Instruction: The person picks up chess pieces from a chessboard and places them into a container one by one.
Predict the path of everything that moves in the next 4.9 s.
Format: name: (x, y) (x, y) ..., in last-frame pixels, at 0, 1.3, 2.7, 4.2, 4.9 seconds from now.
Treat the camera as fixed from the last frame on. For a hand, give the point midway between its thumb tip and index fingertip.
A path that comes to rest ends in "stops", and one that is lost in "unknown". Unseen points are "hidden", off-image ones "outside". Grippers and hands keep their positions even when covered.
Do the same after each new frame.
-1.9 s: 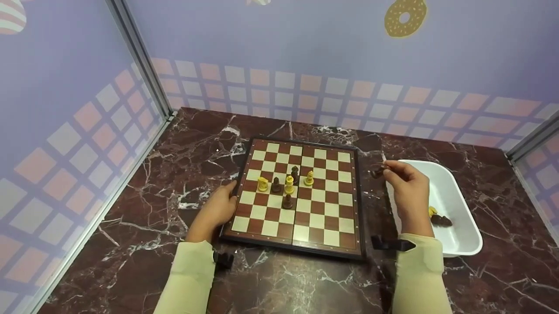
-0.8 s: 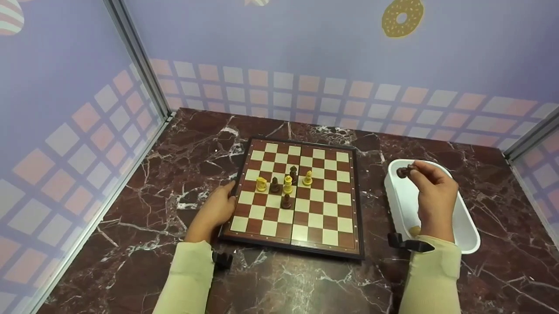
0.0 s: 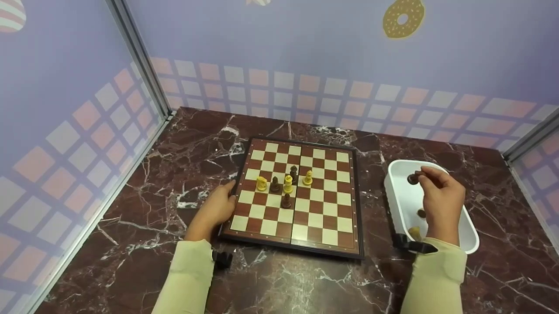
dark brown chess piece: (415, 178) (424, 200) stops
right hand: (416, 168) (419, 170) (388, 165) (359, 165) (342, 161)

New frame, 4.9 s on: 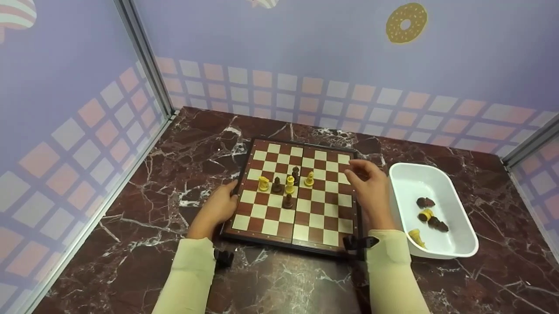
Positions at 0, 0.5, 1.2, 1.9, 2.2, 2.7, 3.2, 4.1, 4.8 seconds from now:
yellow chess pawn: (309, 180) (309, 180) (309, 180) (309, 180) (309, 180) (309, 180) (309, 178) (318, 182) (336, 176)
right hand: (344, 163) (334, 165) (320, 166) (308, 170) (306, 170) (306, 169) (307, 168) (317, 172) (334, 167)

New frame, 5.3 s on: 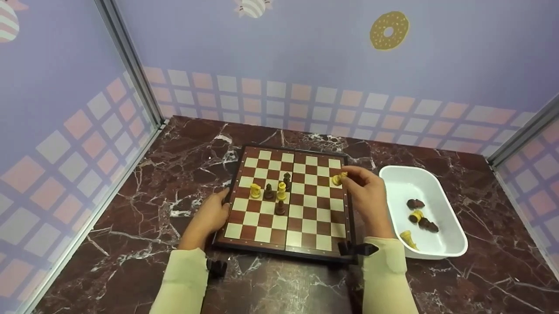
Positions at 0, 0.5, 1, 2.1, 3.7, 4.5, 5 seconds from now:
yellow chess pawn: (338, 179) (351, 177) (363, 175) (384, 178) (401, 183) (401, 204) (401, 204)
right hand: (338, 170) (352, 168) (364, 167) (385, 168) (401, 173) (400, 173) (392, 171)

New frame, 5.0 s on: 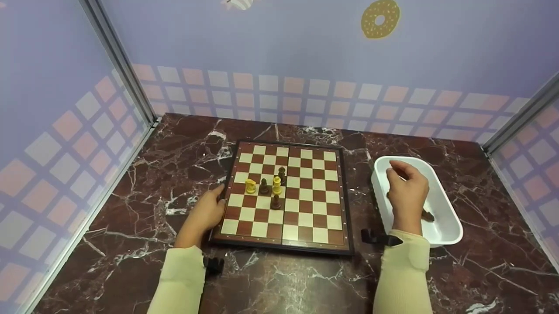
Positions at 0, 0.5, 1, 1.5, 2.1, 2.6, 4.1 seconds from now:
right hand: (387, 161) (375, 160) (363, 160) (354, 160) (340, 165) (335, 168) (316, 175)

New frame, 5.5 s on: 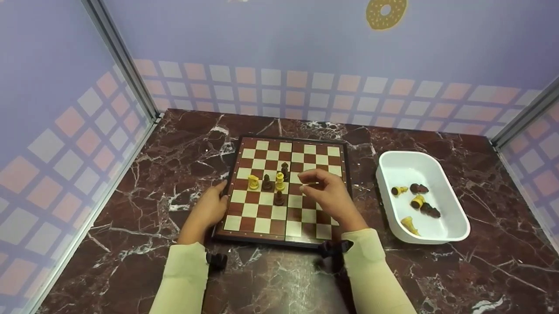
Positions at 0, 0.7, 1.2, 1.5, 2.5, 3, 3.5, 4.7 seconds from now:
dark brown chess pawn: (279, 198) (279, 198) (279, 198) (279, 198) (278, 198) (279, 196) (280, 195) (290, 190)
right hand: (297, 179) (288, 183) (282, 188) (279, 189) (274, 190) (274, 189) (275, 187) (286, 180)

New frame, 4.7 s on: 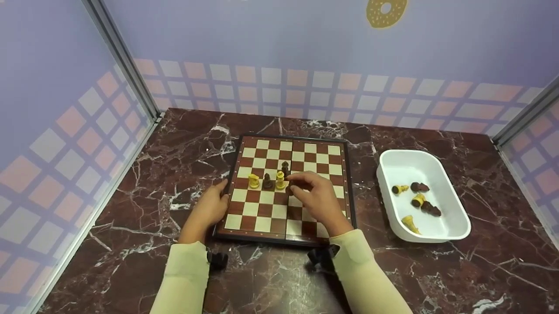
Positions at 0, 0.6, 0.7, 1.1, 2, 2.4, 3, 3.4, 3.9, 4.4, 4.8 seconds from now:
dark brown chess pawn: (290, 189) (300, 184) (302, 184) (308, 182) (323, 177) (331, 173) (340, 171) (347, 169) (359, 166) (368, 165) (373, 165)
right hand: (286, 179) (296, 175) (297, 175) (304, 171) (320, 165) (330, 162) (341, 159) (348, 157) (360, 155) (370, 153) (376, 153)

